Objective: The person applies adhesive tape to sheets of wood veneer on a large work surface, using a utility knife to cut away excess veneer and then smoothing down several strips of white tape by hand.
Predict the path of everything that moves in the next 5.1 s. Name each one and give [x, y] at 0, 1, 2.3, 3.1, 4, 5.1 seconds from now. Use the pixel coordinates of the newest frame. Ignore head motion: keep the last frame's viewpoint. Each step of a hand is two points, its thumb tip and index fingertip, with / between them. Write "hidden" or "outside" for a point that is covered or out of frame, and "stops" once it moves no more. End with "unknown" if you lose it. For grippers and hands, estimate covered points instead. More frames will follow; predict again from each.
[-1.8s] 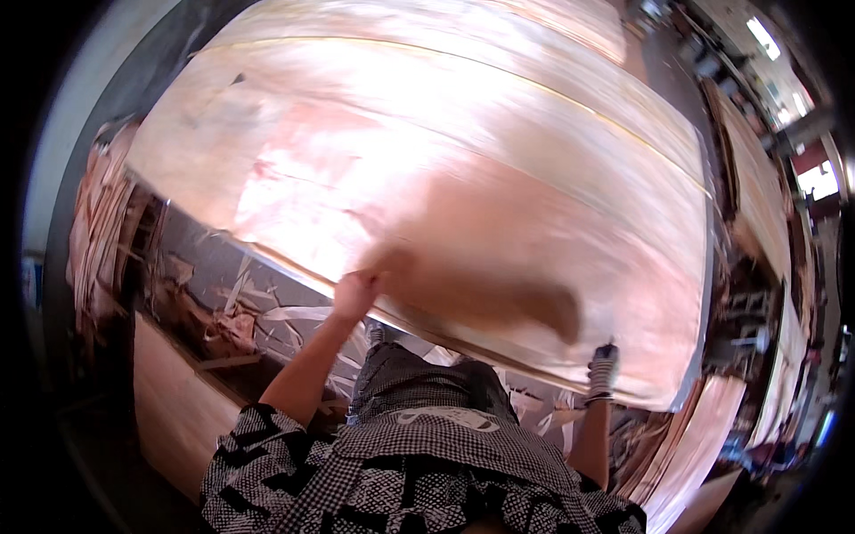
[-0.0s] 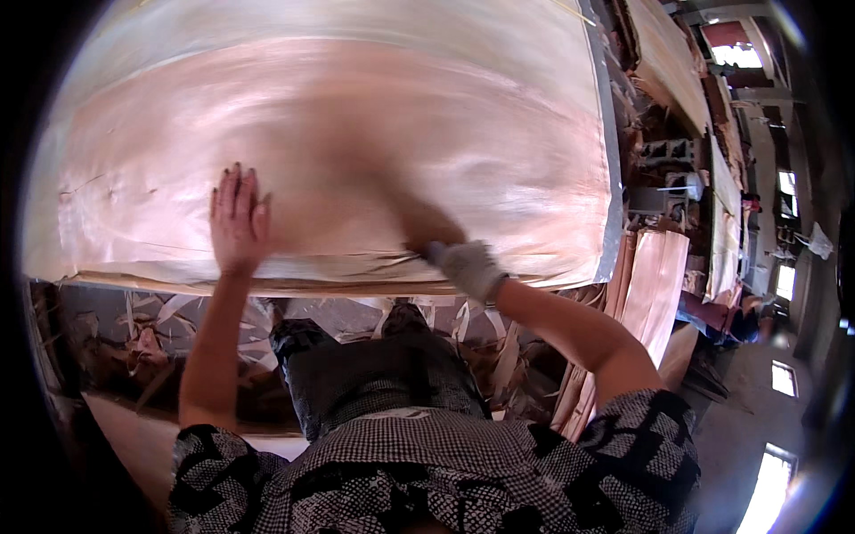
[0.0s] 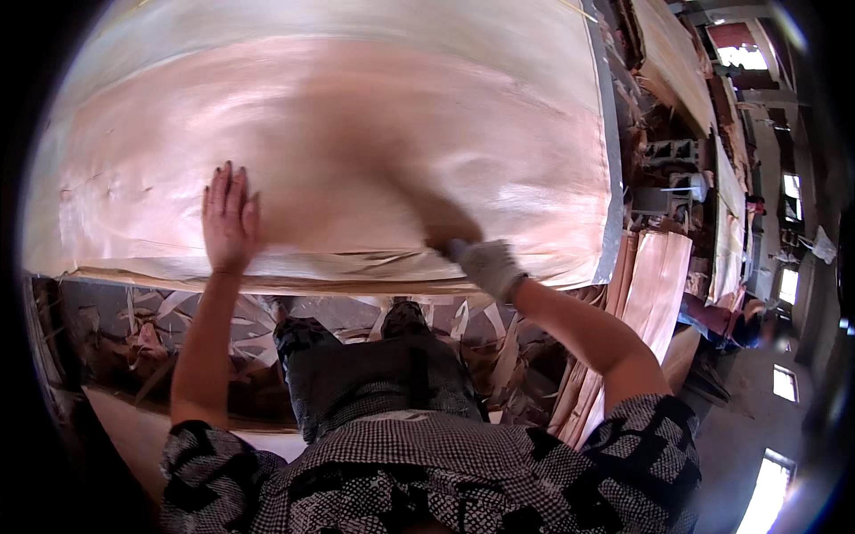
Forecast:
utility knife: [453, 250] [319, 154] [308, 109] [577, 146] [200, 199] hidden
left hand: [248, 202]/[241, 171] [194, 167]/[189, 142] [267, 118]/[256, 91] [270, 129]/[268, 97] [96, 132]/[157, 76] unknown
right hand: [455, 255]/[457, 252] [323, 157]/[324, 148] [333, 112]/[338, 112] [574, 157]/[578, 147] [203, 233]/[190, 195] unknown

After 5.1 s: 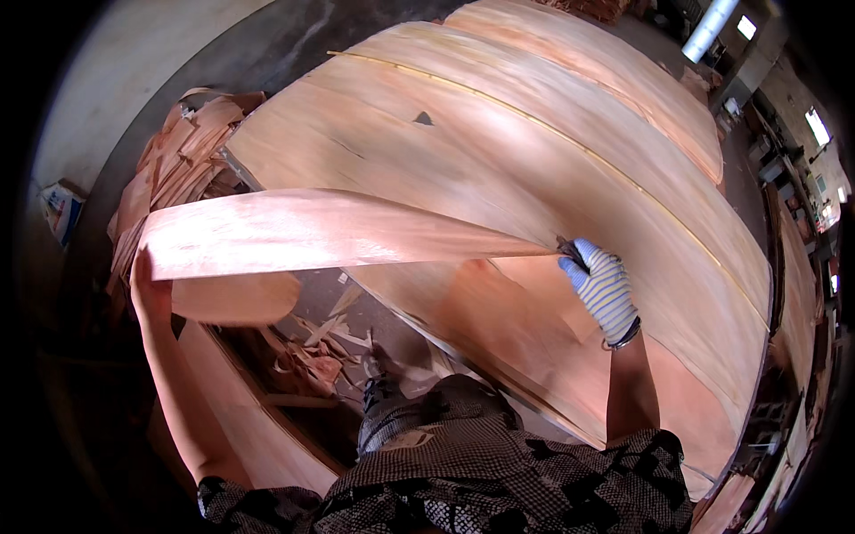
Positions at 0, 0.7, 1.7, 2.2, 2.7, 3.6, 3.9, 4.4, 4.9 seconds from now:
utility knife: [568, 250] [497, 189] [460, 122] [416, 128] [497, 173] [496, 194] [522, 144] [489, 146] [370, 224]
long pink veneer strip: [327, 230] [341, 150] [375, 130] [372, 115] [386, 123] [394, 129] [376, 124] [384, 119] [331, 112]
left hand: [140, 253]/[150, 239] [218, 115]/[216, 117] [420, 138]/[423, 120] [394, 120]/[397, 108] [410, 130]/[401, 109] [413, 131]/[412, 112] [419, 141]/[425, 128] [418, 144]/[424, 138] [331, 109]/[334, 97]
right hand: [565, 261]/[571, 254] [492, 192]/[501, 193] [459, 124]/[464, 123] [419, 131]/[424, 134] [495, 176]/[495, 173] [497, 195]/[503, 195] [511, 156]/[520, 146] [476, 151]/[482, 151] [385, 205]/[395, 214]

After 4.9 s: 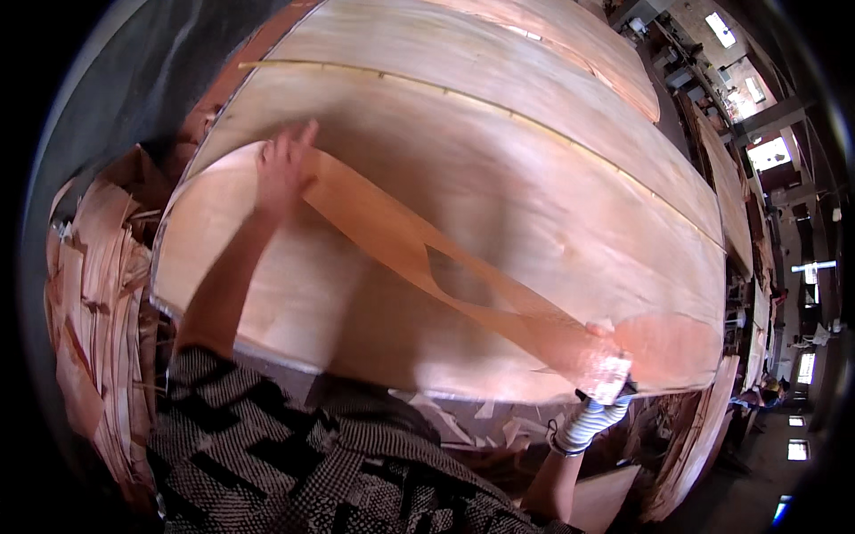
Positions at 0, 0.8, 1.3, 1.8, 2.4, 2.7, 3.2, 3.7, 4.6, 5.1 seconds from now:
utility knife: [588, 396] [357, 401] [188, 291] [208, 238] [171, 241] [196, 155] [192, 135] [201, 171] [169, 458] [244, 491]
long pink veneer strip: [361, 214] [93, 147] hidden [59, 244] hidden hidden hidden hidden hidden hidden
white tape strip: hidden hidden hidden [216, 114] [230, 92] [195, 85] [182, 86] [173, 117] [139, 311] [191, 496]
left hand: [303, 174]/[300, 151] [61, 199]/[68, 201] unknown
right hand: [597, 376]/[601, 375] [348, 411]/[352, 403] [184, 303]/[192, 293] [200, 247]/[207, 245] [166, 247]/[169, 238] [188, 158]/[192, 153] [186, 135]/[191, 133] [196, 164]/[200, 166] [173, 459]/[175, 460] [233, 472]/[246, 475]

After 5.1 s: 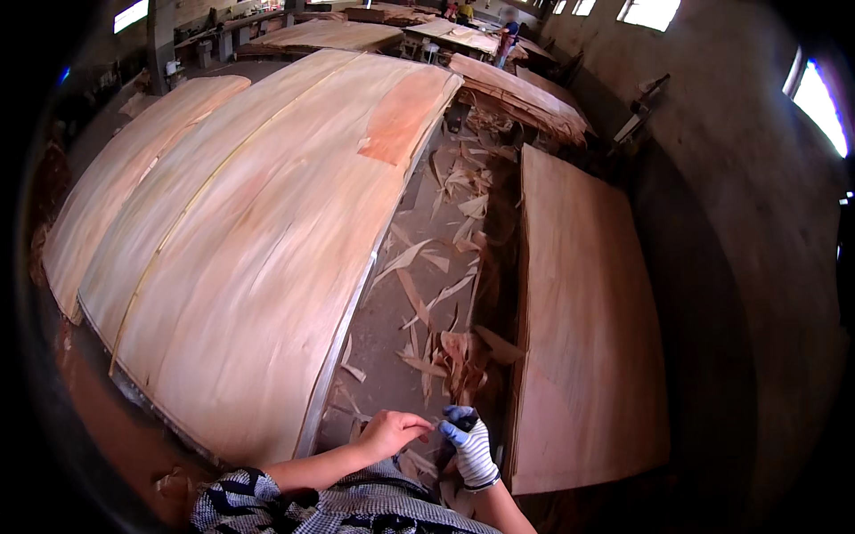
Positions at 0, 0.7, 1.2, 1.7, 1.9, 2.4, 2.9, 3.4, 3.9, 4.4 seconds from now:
utility knife: [464, 422] [456, 211] [313, 187] [241, 227] [248, 227] [275, 176] [290, 173] [429, 152] [392, 131] [376, 146]
white tape strip: [436, 425] [432, 175] [321, 147] [272, 186] [270, 181] [292, 167] [312, 145] [414, 116] [410, 106] [402, 111]
left hand: [426, 433]/[431, 428] [445, 216]/[443, 213] [276, 242]/[273, 240] [230, 235]/[225, 229] [241, 235]/[236, 227] [260, 191]/[252, 181] [278, 199]/[273, 192] [358, 165]/[348, 158] [342, 159]/[335, 150] [372, 152]/[365, 144]
right hand: [442, 429]/[445, 419] [446, 221]/[444, 220] [314, 191]/[313, 194] [238, 231]/[241, 232] [245, 230]/[250, 230] [271, 182]/[279, 184] [285, 175]/[289, 178] [426, 154]/[424, 158] [391, 135]/[391, 138] [375, 145]/[377, 145]

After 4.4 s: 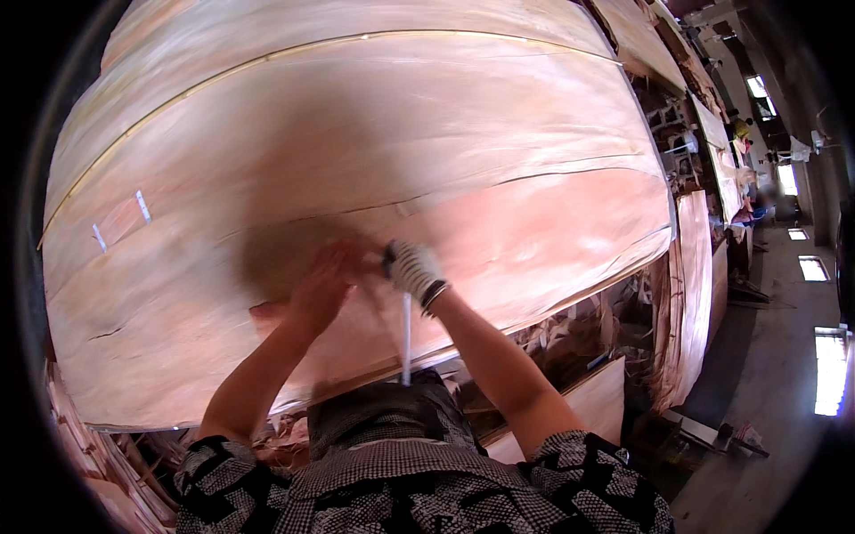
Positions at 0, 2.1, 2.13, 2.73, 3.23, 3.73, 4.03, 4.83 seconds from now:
utility knife: [389, 256] [649, 192] [647, 190] [671, 207] [663, 275] [654, 244] [662, 247] [654, 231]
white tape strip: [406, 334] [630, 215] [629, 214] [644, 254] [653, 287] [650, 240] [649, 236] [648, 226]
left hand: [344, 282]/[350, 254] [611, 183]/[614, 171] [616, 184]/[620, 173] [644, 197]/[648, 187] [636, 241]/[642, 230] [646, 252]/[654, 238] [637, 246]/[644, 234] [645, 237]/[647, 228]
right hand: [386, 256]/[397, 253] [644, 190]/[640, 190] [643, 189]/[639, 189] [670, 209]/[668, 209] [661, 270]/[659, 272] [651, 243]/[649, 242] [660, 246]/[657, 246] [651, 229]/[649, 231]

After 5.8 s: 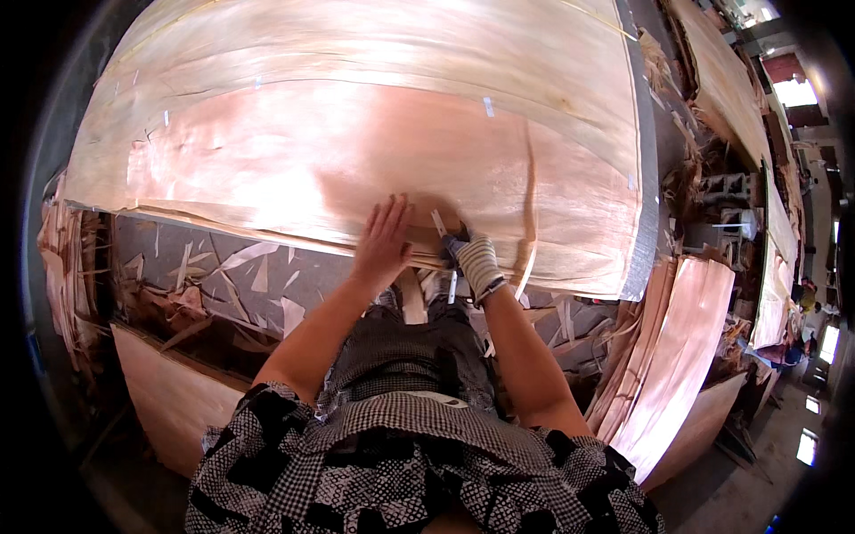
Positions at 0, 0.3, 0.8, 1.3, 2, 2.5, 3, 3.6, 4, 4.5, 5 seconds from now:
utility knife: [461, 236] [453, 253] [360, 235] [312, 232] [310, 228] [177, 156] [176, 159] [230, 216] [245, 207] [193, 243] [84, 232]
white tape strip: [452, 278] [457, 288] [376, 282] [312, 272] [214, 198] [173, 162] [195, 181] [227, 206] hidden hidden hidden
tapered pink veneer offcut: hidden hidden [141, 188] [141, 188] [141, 188] [141, 188] [141, 188] [141, 188] [141, 188] [142, 187] [123, 177]
left hand: [409, 246]/[413, 211] [430, 257]/[446, 231] [245, 229]/[239, 198] [197, 214]/[193, 190] [280, 234]/[289, 214] [157, 154]/[159, 136] [158, 168]/[164, 149] [175, 185]/[182, 165] [216, 194]/[234, 197] [148, 210]/[149, 196] [117, 186]/[119, 176]
right hand: [447, 239]/[453, 236] [452, 245]/[457, 242] [354, 238]/[357, 237] [300, 235]/[306, 238] [311, 229]/[318, 227] [169, 160]/[175, 163] [170, 161]/[179, 162] [222, 210]/[228, 217] [243, 207]/[250, 209] [185, 242]/[193, 243] [80, 243]/[86, 239]

